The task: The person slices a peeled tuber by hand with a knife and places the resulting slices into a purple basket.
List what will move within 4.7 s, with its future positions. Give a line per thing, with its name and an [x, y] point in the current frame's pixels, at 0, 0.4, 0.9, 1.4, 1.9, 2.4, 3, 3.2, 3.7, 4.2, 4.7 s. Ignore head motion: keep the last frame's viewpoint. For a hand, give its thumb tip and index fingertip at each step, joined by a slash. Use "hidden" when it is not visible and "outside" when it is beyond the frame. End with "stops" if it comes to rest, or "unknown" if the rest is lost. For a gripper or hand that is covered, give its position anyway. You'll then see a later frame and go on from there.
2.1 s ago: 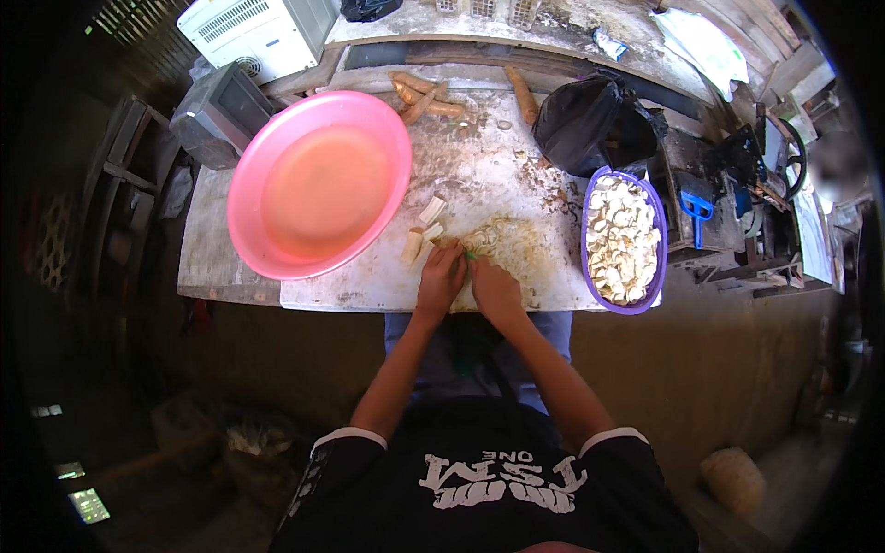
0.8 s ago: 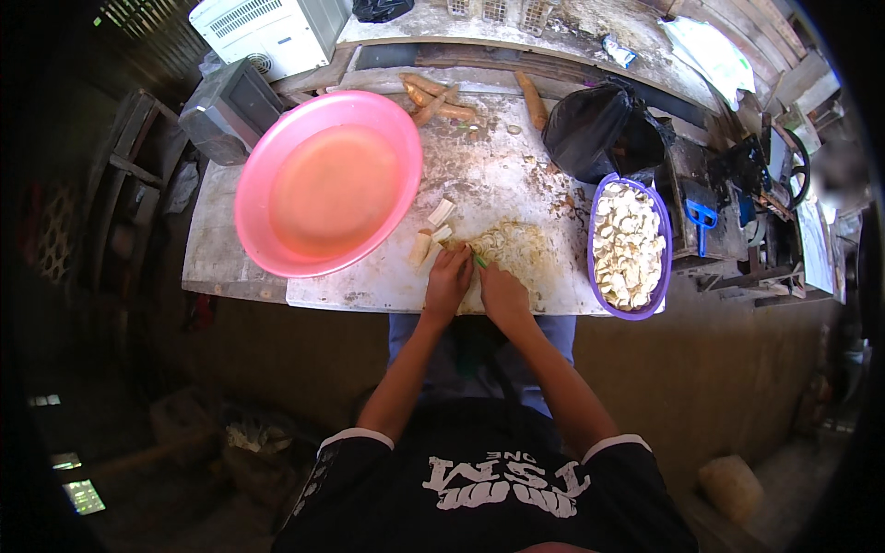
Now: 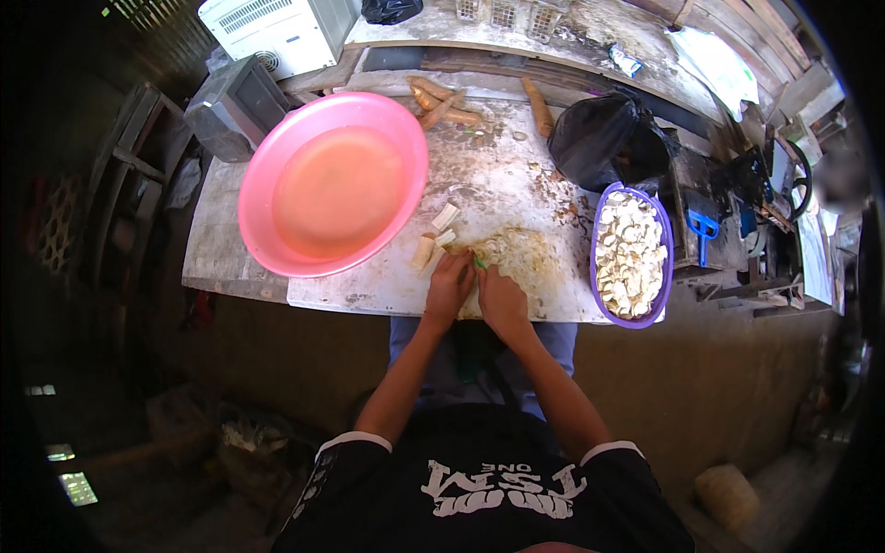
green-handled knife: [478, 260] [478, 262] [491, 273] [480, 262] [482, 266] [478, 258] [488, 270] [492, 264] [507, 257] [492, 267] [504, 266]
short peeled tuber piece: [445, 238] [445, 238] [445, 238] [445, 238] [445, 238] [445, 238] [445, 238] [445, 238] [445, 238] [449, 240] [464, 251]
left hand: [472, 272]/[471, 258] [473, 273]/[472, 260] [470, 265]/[468, 255] [474, 271]/[472, 260] [476, 275]/[474, 263] [473, 268]/[471, 256] [467, 257]/[466, 249] [462, 259]/[462, 248] [450, 271]/[450, 261] [453, 263]/[453, 243] [458, 267]/[460, 249]
right hand: [480, 276]/[491, 285] [478, 276]/[488, 286] [490, 287]/[501, 296] [479, 275]/[488, 284] [482, 281]/[492, 288] [479, 275]/[488, 282] [488, 282]/[498, 289] [491, 280]/[499, 289] [507, 272]/[514, 284] [492, 280]/[502, 291] [502, 278]/[512, 290]

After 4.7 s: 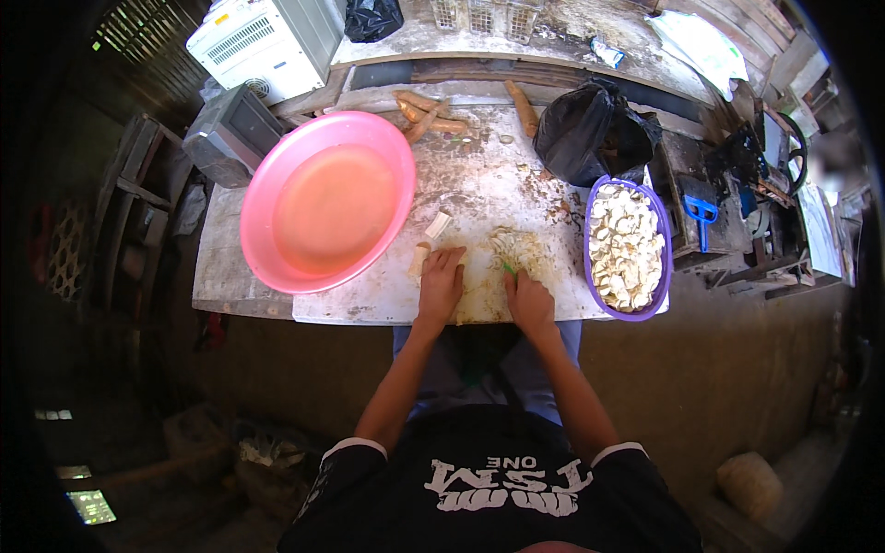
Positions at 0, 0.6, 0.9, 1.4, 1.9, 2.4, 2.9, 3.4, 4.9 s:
green-handled knife: [507, 268] [487, 271] [484, 275] [486, 277] [490, 287] [481, 274] [482, 282] [491, 285] [484, 281]
short peeled tuber piece: [456, 256] [463, 257] [470, 262] [468, 264] [468, 263] [467, 261] [472, 270] [470, 264] [468, 263]
left hand: [462, 272]/[462, 254] [472, 269]/[469, 259] [472, 275]/[470, 265] [475, 283]/[474, 271] [471, 276]/[469, 265] [469, 279]/[468, 267] [473, 289]/[472, 279] [472, 277]/[470, 267] [471, 280]/[470, 269]
right hand: [506, 280]/[517, 291] [489, 282]/[497, 291] [485, 291]/[493, 298] [485, 293]/[495, 300] [490, 297]/[500, 305] [480, 290]/[491, 298] [481, 295]/[492, 302] stops

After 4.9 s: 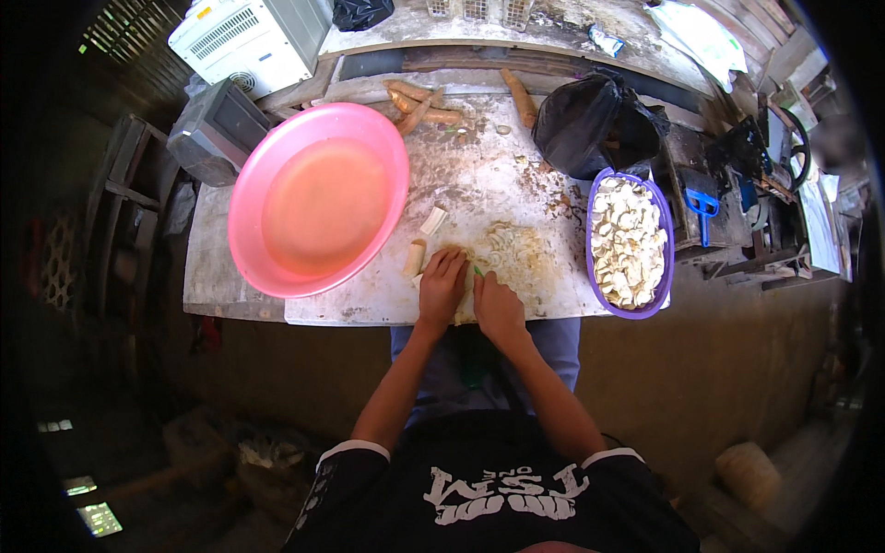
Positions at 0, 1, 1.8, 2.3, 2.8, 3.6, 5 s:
green-handled knife: [477, 271] [491, 268] [477, 268] [489, 275] [478, 265] [493, 263] [496, 270]
right hand: [475, 284]/[487, 294] [488, 281]/[498, 292] [477, 280]/[487, 287] [486, 287]/[497, 297] [477, 276]/[489, 285] [490, 275]/[501, 283] [493, 282]/[505, 290]

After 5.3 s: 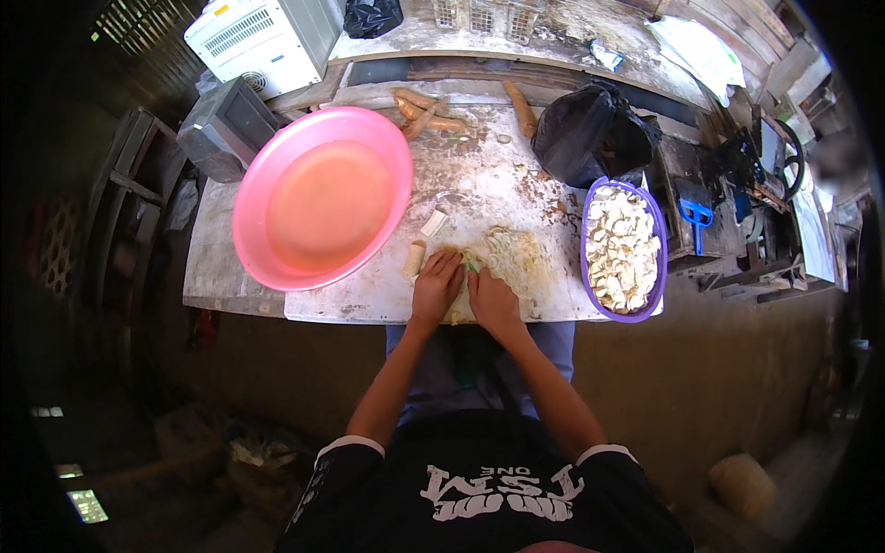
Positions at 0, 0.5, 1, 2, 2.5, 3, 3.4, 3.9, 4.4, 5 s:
green-handled knife: [473, 267] [478, 272] [481, 264] [486, 275] [476, 271] [477, 272] [480, 269] [494, 267] [477, 273] [475, 275]
right hand: [470, 280]/[482, 290] [475, 285]/[487, 295] [482, 275]/[488, 288] [490, 286]/[496, 301] [478, 278]/[483, 293] [476, 279]/[486, 293] [481, 277]/[489, 292] [493, 278]/[498, 291] [481, 280]/[488, 296] [479, 282]/[486, 299]

